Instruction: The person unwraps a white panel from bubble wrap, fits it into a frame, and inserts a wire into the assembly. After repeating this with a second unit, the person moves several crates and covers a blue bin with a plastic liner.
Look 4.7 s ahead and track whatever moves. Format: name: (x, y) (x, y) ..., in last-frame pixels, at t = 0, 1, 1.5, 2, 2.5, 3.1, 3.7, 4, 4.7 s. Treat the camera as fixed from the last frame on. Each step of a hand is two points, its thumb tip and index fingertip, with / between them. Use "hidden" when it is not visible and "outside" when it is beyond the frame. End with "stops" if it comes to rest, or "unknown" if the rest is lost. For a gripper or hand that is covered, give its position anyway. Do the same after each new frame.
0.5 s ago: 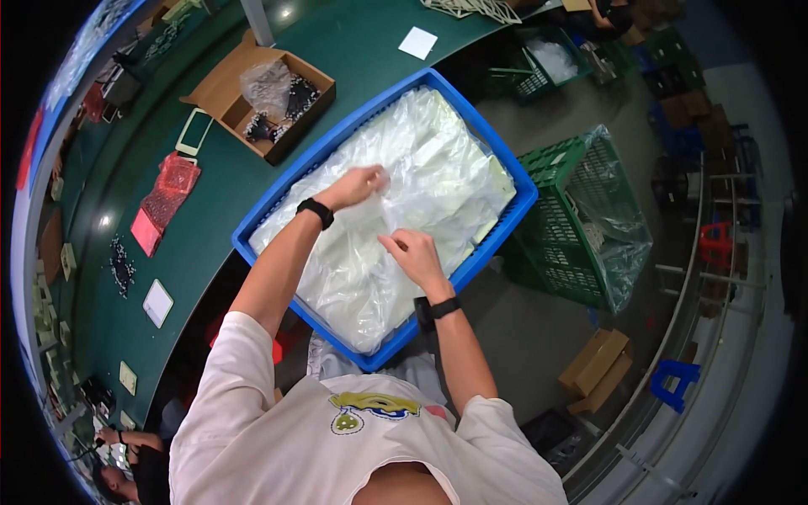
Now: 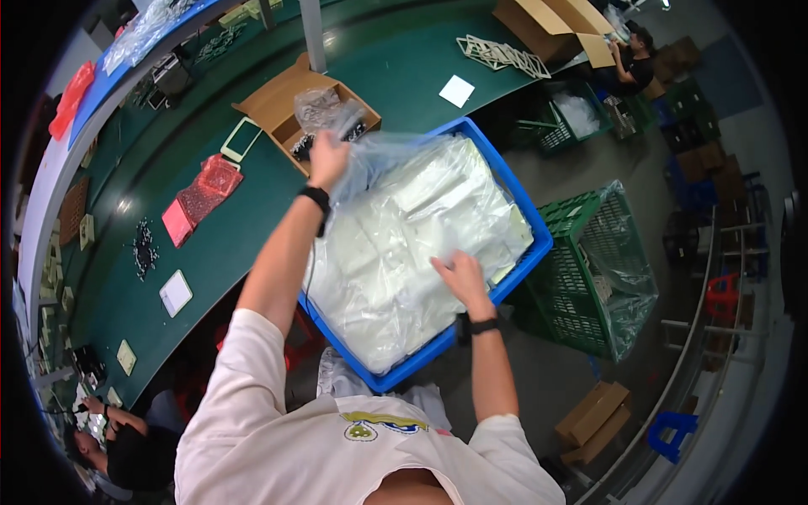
clear plastic liner: (404, 234) (422, 252) (407, 269) (413, 270) (405, 259) (432, 268) (420, 271) (417, 273) (416, 259)
left hand: (351, 150)/(345, 136) (397, 299)/(406, 286) (320, 375)/(316, 360) (322, 319)/(294, 308) (287, 267)/(262, 261) (299, 266)/(302, 258) (285, 270)/(287, 274) (288, 282)/(287, 282) (330, 272)/(320, 250)
right hand: (439, 262)/(452, 264) (434, 336)/(434, 319) (398, 391)/(385, 379) (426, 375)/(418, 374) (364, 209)/(348, 183) (425, 156)/(437, 155) (414, 166)/(415, 166) (422, 164)/(423, 164) (478, 305)/(481, 285)

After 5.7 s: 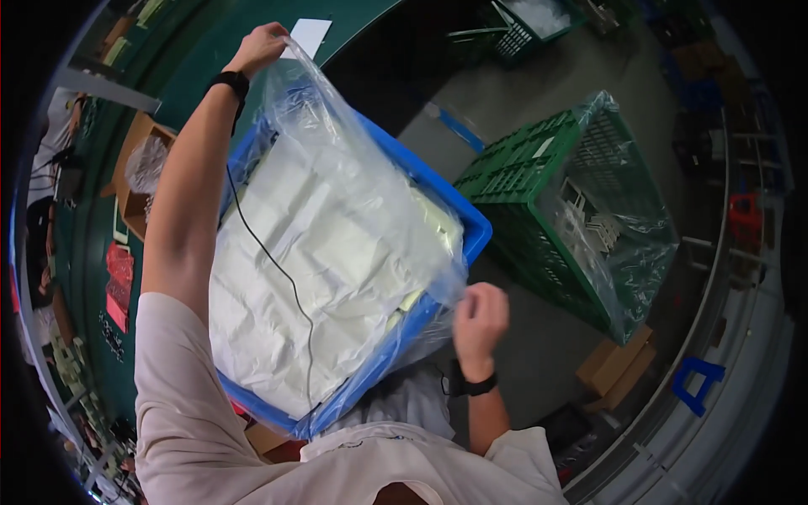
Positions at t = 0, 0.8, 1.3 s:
clear plastic liner: (353, 221) (326, 263) (317, 275)
left hand: (288, 41)/(285, 44) (256, 108)/(259, 101) (231, 331)/(215, 315)
right hand: (465, 299)/(468, 292) (458, 248)/(455, 240) (447, 280)/(459, 254)

